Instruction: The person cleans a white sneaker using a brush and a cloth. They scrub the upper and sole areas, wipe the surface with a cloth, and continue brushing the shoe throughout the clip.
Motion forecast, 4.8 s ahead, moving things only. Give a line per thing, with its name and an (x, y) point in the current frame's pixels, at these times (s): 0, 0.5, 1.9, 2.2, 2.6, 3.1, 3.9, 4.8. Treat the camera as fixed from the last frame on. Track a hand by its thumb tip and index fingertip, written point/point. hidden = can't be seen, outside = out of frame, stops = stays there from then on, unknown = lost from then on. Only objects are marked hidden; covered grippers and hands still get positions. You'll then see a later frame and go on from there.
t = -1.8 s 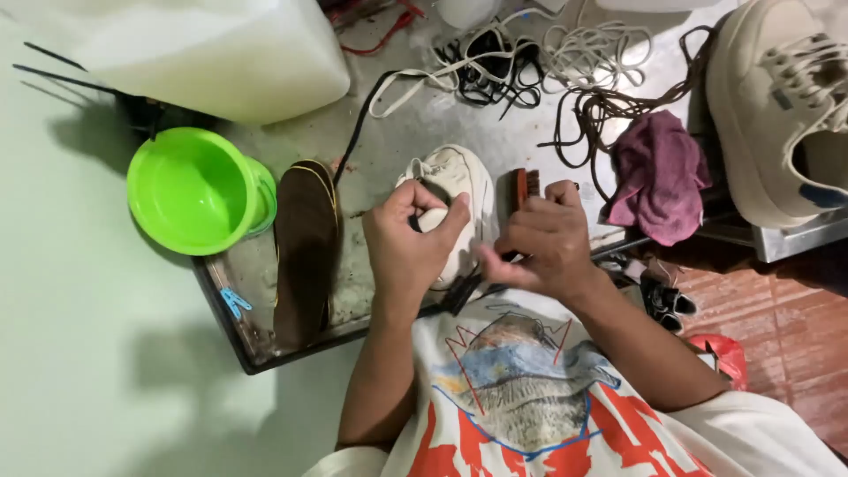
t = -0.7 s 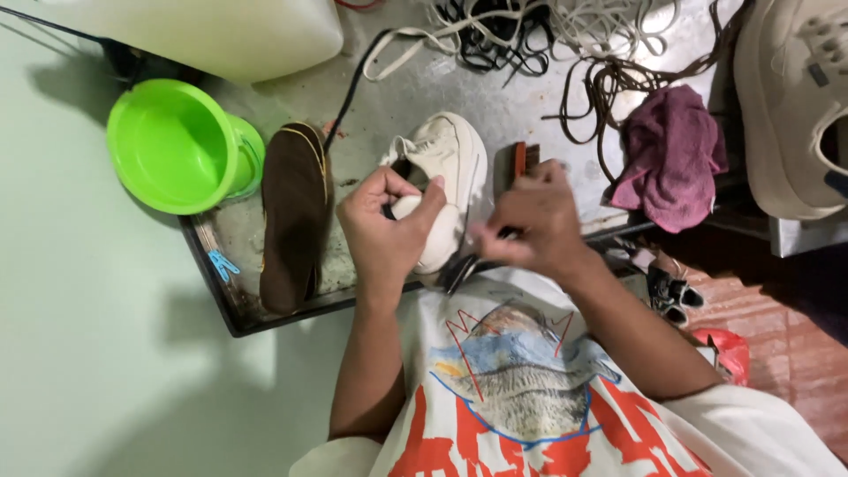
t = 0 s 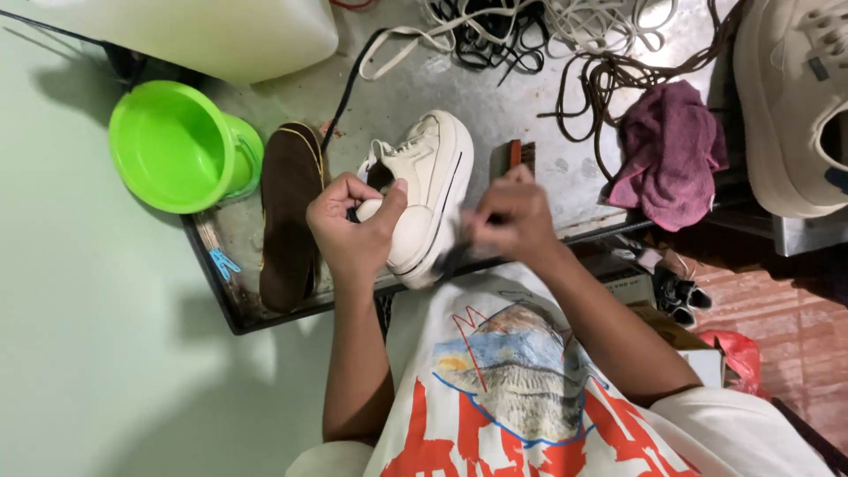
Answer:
white sneaker with black stripe: (427, 193) (412, 187) (410, 189) (411, 191) (412, 190) (404, 185) stops
black toothbrush-style brush: (469, 241) (466, 250) (459, 230) (461, 222) (474, 187) (442, 244) (452, 215) (436, 238)
left hand: (396, 181)/(377, 202) (370, 174)/(354, 196) (363, 173)/(349, 194) (367, 174)/(351, 196) (368, 179)/(353, 200) (355, 175)/(339, 196) (355, 170)/(341, 191) (347, 169)/(335, 190)
right hand: (457, 216)/(481, 227) (463, 222)/(483, 228) (459, 205)/(479, 214) (457, 200)/(476, 211) (482, 172)/(493, 188) (435, 214)/(462, 231) (448, 183)/(472, 200) (428, 204)/(460, 221)

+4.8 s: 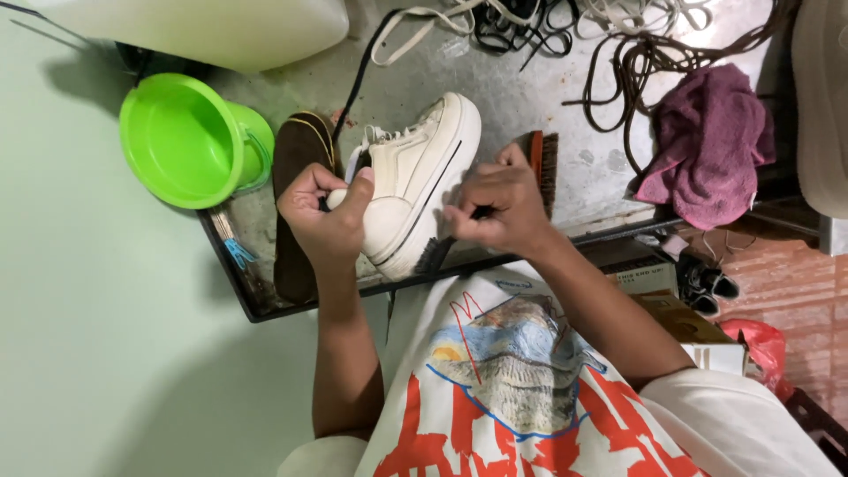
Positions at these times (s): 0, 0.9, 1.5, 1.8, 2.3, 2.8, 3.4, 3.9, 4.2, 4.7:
black toothbrush-style brush: (449, 240) (448, 225) (462, 187) (477, 161) (444, 203) (487, 148) (474, 163) (488, 155) (484, 157) (459, 194)
left hand: (357, 170)/(344, 192) (344, 166)/(331, 190) (345, 172)/(331, 197) (352, 175)/(336, 198) (355, 179)/(339, 200) (376, 176)/(354, 203) (366, 177)/(351, 196) (352, 178)/(343, 198) stops
right hand: (441, 204)/(475, 221) (448, 192)/(475, 212) (462, 158)/(484, 183) (486, 138)/(503, 152) (442, 177)/(470, 181) (496, 114)/(511, 127) (467, 140)/(496, 143) (485, 132)/(510, 139) (481, 141)/(504, 149) (455, 176)/(480, 175)

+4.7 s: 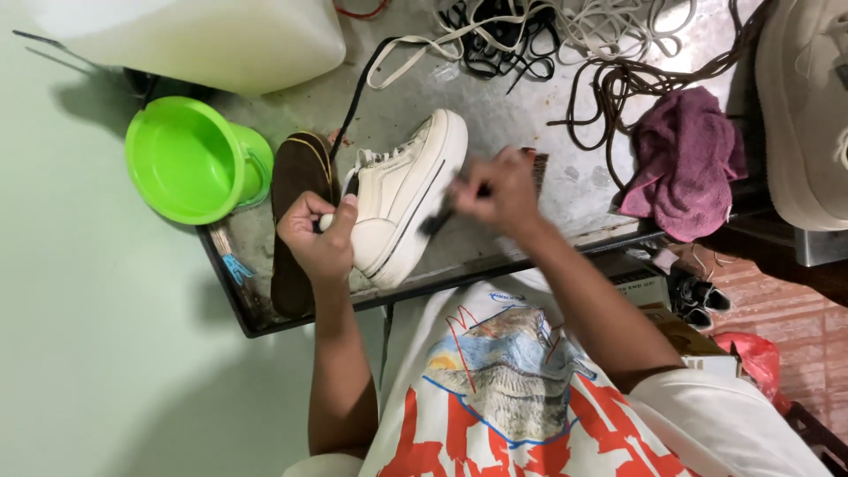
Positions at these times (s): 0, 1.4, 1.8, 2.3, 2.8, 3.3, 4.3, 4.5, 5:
white sneaker with black stripe: (401, 196) (428, 199) (424, 198) (427, 198) (429, 194) (417, 187) (400, 192) (404, 191) (412, 186)
black toothbrush-style brush: (450, 209) (587, 183) (587, 183) (587, 183) (587, 183) (587, 183) (587, 183) (587, 183) (598, 171)
purple cloth: (685, 162) (684, 178) (506, 192) (484, 180) (485, 194) (475, 208) (763, 107) (713, 96) (713, 96)
left hand: (341, 195)/(332, 217) (391, 200)/(372, 225) (385, 191)/(371, 210) (398, 198)/(384, 214) (395, 194)/(380, 209) (370, 190)/(353, 206) (355, 203)/(330, 219) (354, 196)/(332, 215) (363, 188)/(347, 211)
right hand: (445, 192)/(470, 192) (694, 205)/(716, 159) (463, 243)/(455, 214) (474, 200)/(470, 183) (475, 229)/(465, 205) (468, 264)/(449, 245) (731, 143)/(717, 132) (602, 187)/(626, 168) (606, 201)/(606, 187)

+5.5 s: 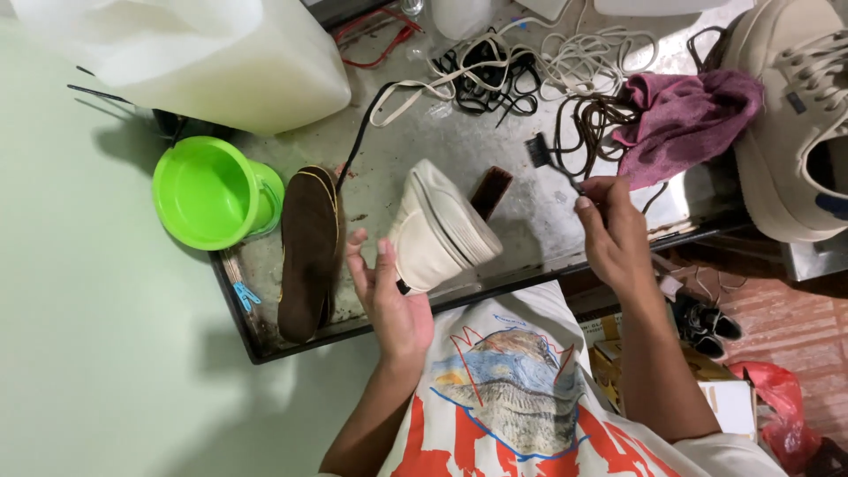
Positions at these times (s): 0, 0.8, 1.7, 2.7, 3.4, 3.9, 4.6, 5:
white sneaker with black stripe: (437, 229) (363, 222) (373, 213) (396, 231) (362, 223) (362, 227) (372, 237) (374, 231)
black toothbrush-style brush: (564, 172) (428, 204) (414, 206) (438, 223) (400, 229) (399, 231) (395, 239) (396, 228)
left hand: (378, 244)/(361, 232) (336, 265)/(308, 237) (398, 235)/(310, 209) (423, 257)/(332, 238) (402, 263)/(304, 223) (390, 272)/(290, 234) (394, 279)/(295, 256) (401, 264)/(298, 255)
right hand: (585, 199)/(583, 187) (449, 211)/(440, 205) (424, 203)/(436, 202) (438, 223)/(448, 223) (409, 236)/(422, 228) (411, 233)/(417, 227) (392, 243)/(408, 230) (398, 229)/(413, 219)

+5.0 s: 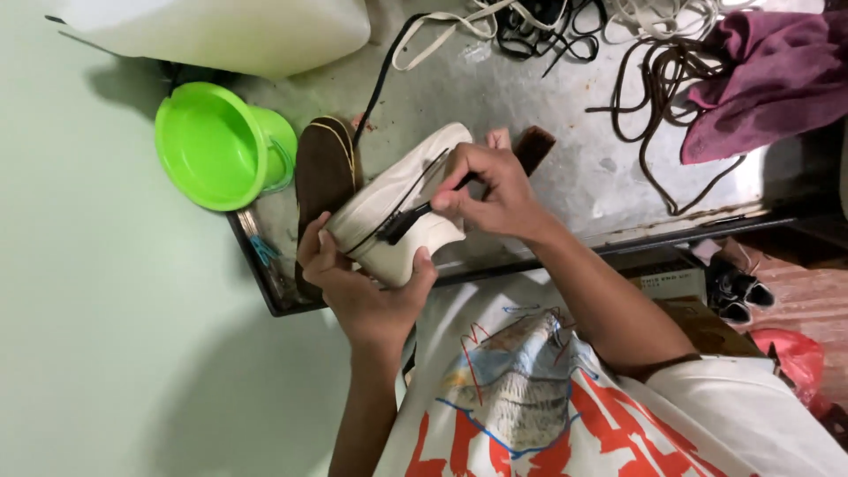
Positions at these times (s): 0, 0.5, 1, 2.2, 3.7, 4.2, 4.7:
white sneaker with black stripe: (398, 209) (422, 206) (413, 222) (423, 209) hidden (444, 230) hidden
black toothbrush-style brush: (423, 209) (450, 197) (462, 182) outside (644, 145) (510, 194) (502, 202)
left hand: (426, 249)/(314, 232) (447, 243)/(343, 221) (432, 270)/(335, 243) (429, 249)/(341, 230) unknown
right hand: (424, 206)/(442, 193) (458, 198)/(458, 188) (466, 177)/(479, 169) outside (678, 172)/(663, 140) (530, 191)/(527, 201) (518, 197)/(534, 214)

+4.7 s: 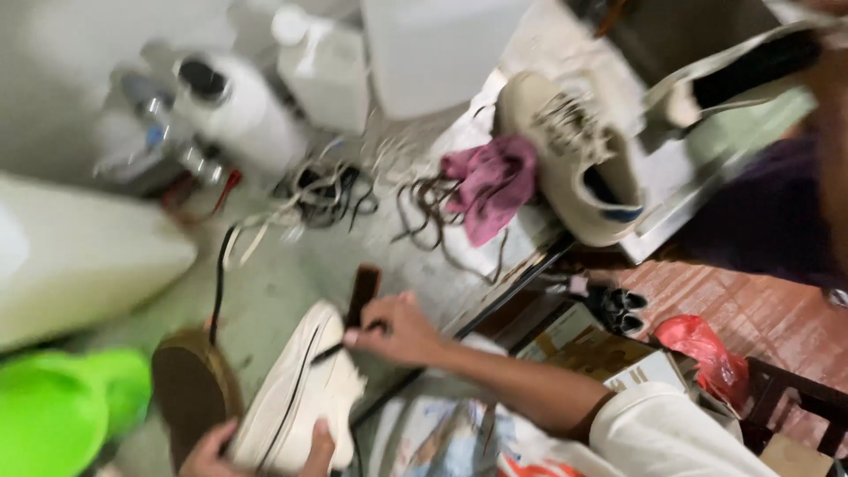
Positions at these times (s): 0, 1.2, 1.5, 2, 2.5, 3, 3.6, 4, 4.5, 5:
white sneaker with black stripe: hidden (294, 406) (287, 409) (285, 414) (286, 413) (287, 409) (278, 418) (272, 429) (275, 431) (280, 427)
black toothbrush-style brush: (342, 346) (341, 355) (337, 352) (324, 390) (314, 382) (326, 347) (312, 391) (304, 389) (323, 347) (328, 344)
right hand: (349, 337)/(376, 342) (330, 328)/(364, 328) (326, 325)/(356, 324) (309, 354)/(342, 349) (299, 356)/(332, 352) (314, 329)/(341, 332) (295, 356)/(327, 359) (293, 358)/(322, 357) (313, 328)/(337, 327) (320, 323)/(347, 323)

